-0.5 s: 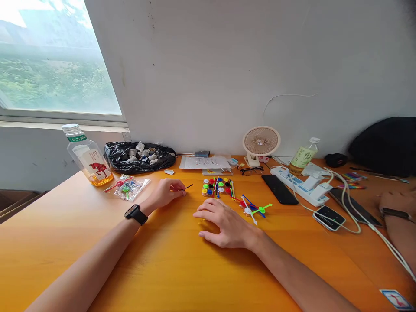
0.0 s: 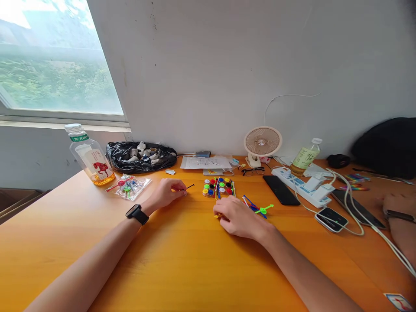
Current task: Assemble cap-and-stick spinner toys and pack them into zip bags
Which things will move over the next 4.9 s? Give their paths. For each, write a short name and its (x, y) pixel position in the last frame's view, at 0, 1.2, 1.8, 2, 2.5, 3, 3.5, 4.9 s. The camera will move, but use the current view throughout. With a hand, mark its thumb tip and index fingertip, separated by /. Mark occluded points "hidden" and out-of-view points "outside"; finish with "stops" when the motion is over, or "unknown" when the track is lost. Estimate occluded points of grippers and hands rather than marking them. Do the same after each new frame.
yellow arrow spinner: (218, 216) (250, 210) (250, 210) (250, 210) (250, 210) (250, 210) (250, 210) (243, 212)
black arrow spinner: (187, 188) (209, 220) stops
blue arrow spinner: (254, 208) (254, 208) (254, 208) (254, 208) hidden hidden hidden (246, 203)
left hand: (188, 192)/(186, 193) (212, 216)/(211, 217) (215, 219)/(213, 215) (212, 212)/(210, 210) (195, 191)/(194, 198) (192, 196)/(192, 199) (190, 200)/(192, 202) (190, 201)/(193, 202)
right hand: (225, 217)/(221, 220) (213, 218)/(218, 220) (213, 220)/(219, 222) (212, 215)/(217, 219) (225, 193)/(225, 207) (239, 184)/(241, 199) (239, 185)/(244, 194) (246, 215)/(243, 209)

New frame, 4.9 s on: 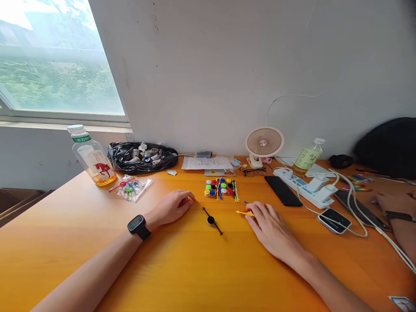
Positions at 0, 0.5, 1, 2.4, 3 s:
yellow arrow spinner: (246, 213) (251, 253) (221, 274) (215, 223) (210, 224)
black arrow spinner: (211, 220) (211, 220) (211, 220) (208, 210) (210, 208)
red arrow spinner: hidden (253, 245) (216, 270) hidden (211, 215)
blue arrow spinner: (248, 204) (249, 239) (223, 248) (218, 216) (218, 216)
white arrow spinner: hidden (269, 259) hidden (222, 223) (223, 223)
left hand: (192, 201)/(195, 203) (193, 201)/(196, 203) (193, 201)/(196, 203) (208, 218)/(211, 210) (206, 204)/(210, 195)
right hand: (248, 216)/(245, 210) (254, 257)/(245, 242) (228, 282)/(215, 262) (211, 230)/(206, 209) (224, 192)/(219, 187)

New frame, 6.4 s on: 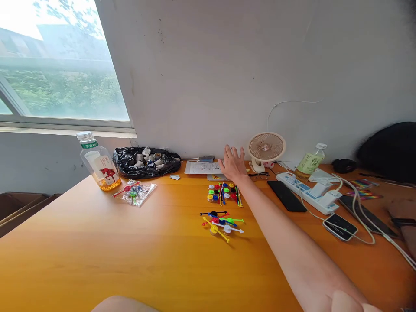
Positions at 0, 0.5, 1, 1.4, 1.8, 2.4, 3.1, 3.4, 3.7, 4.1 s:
clear zip bag: hidden hidden (222, 164) (215, 165) (214, 166) (208, 162) (209, 175) (213, 172) (217, 175) (213, 183)
right hand: (220, 159)/(223, 149) (220, 157)/(222, 148) (233, 152)/(237, 142) (228, 163)/(228, 166) (229, 167)/(228, 173) (227, 167)/(225, 172) (216, 166)/(216, 143) (207, 189)/(211, 146) (216, 179)/(208, 153) (225, 164)/(214, 150)

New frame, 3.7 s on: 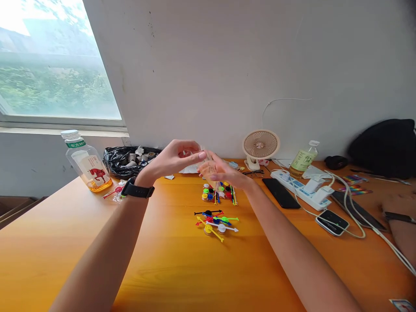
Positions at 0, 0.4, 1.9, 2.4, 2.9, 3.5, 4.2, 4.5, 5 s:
black arrow spinner: (208, 212) (208, 212) (208, 212) (208, 212) (207, 213) (214, 180) (199, 179) (190, 187) (183, 188)
clear zip bag: (209, 173) (205, 182) (197, 183) (194, 181) (184, 176) (184, 176) (190, 180) (192, 183) (185, 180)
left hand: (208, 155)/(202, 161) (200, 171)/(197, 172) (198, 164)/(198, 160) (200, 184)/(207, 161) (190, 180)/(196, 168) (191, 183)/(197, 170) (203, 185)/(210, 174) (204, 186)/(210, 179) (194, 181)/(200, 177)
right hand: (209, 178)/(202, 151) (218, 162)/(207, 148) (214, 168)/(214, 168) (212, 164)/(212, 162) (211, 215)/(207, 213) (214, 186)/(215, 181) (208, 166)/(205, 172) (207, 166)/(204, 170) (221, 221)/(224, 215)

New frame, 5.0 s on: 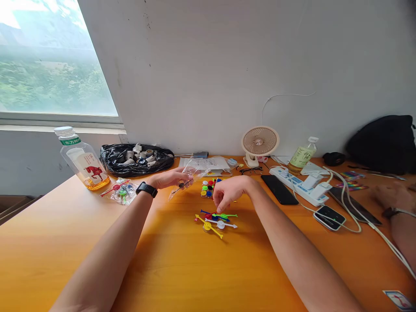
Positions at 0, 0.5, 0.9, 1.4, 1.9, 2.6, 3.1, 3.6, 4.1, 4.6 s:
red arrow spinner: (208, 217) (203, 185) (209, 167) (196, 175) (191, 181) (184, 182) (183, 183) (183, 184) (185, 181) (189, 178)
blue arrow spinner: (215, 218) (215, 218) (215, 218) (215, 218) (215, 218) (212, 214) (207, 197) (210, 159) (188, 184) (189, 183)
right hand: (220, 217)/(223, 212) (213, 181)/(211, 181) (218, 160)/(217, 159) (205, 168)/(205, 168) (204, 168)/(204, 170) (204, 210)/(200, 206) (203, 194)/(200, 190) (216, 153)/(218, 152) (197, 171)/(197, 174) (203, 162)/(200, 163)

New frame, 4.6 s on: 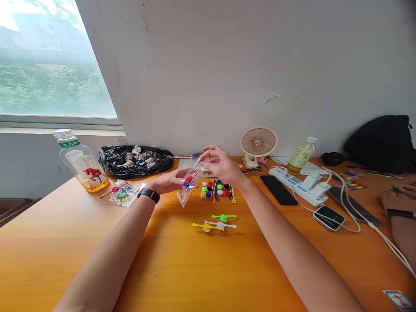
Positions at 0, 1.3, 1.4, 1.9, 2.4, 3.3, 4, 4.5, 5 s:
red arrow spinner: (188, 179) (182, 191) (183, 190) (183, 191) (182, 196) (180, 186) hidden hidden hidden
blue arrow spinner: (187, 185) (180, 196) (180, 195) (180, 195) (180, 198) (181, 193) (192, 198) (198, 200) (198, 198)
green arrow spinner: (224, 218) (197, 160) (191, 167) (193, 172) (187, 179) (187, 188) (187, 195) (194, 201) (193, 198)
clear zip bag: (189, 182) (183, 191) (183, 189) (184, 188) (184, 193) (180, 185) (185, 194) (190, 195) (192, 195)
left hand: (187, 183)/(199, 175) (197, 199)/(190, 188) (197, 200)/(191, 188) (199, 202)/(191, 193) (200, 203)/(193, 195) (196, 197)/(189, 187) (198, 204)/(194, 189) (200, 205)/(197, 197) (200, 205)/(198, 192)
right hand: (202, 163)/(199, 164) (208, 158)/(206, 162) (202, 163)/(199, 169) (203, 166)/(202, 175) (198, 171)/(196, 180) (204, 171)/(200, 177) (211, 240)/(210, 224) (214, 238)/(212, 224) (219, 208)/(215, 208)

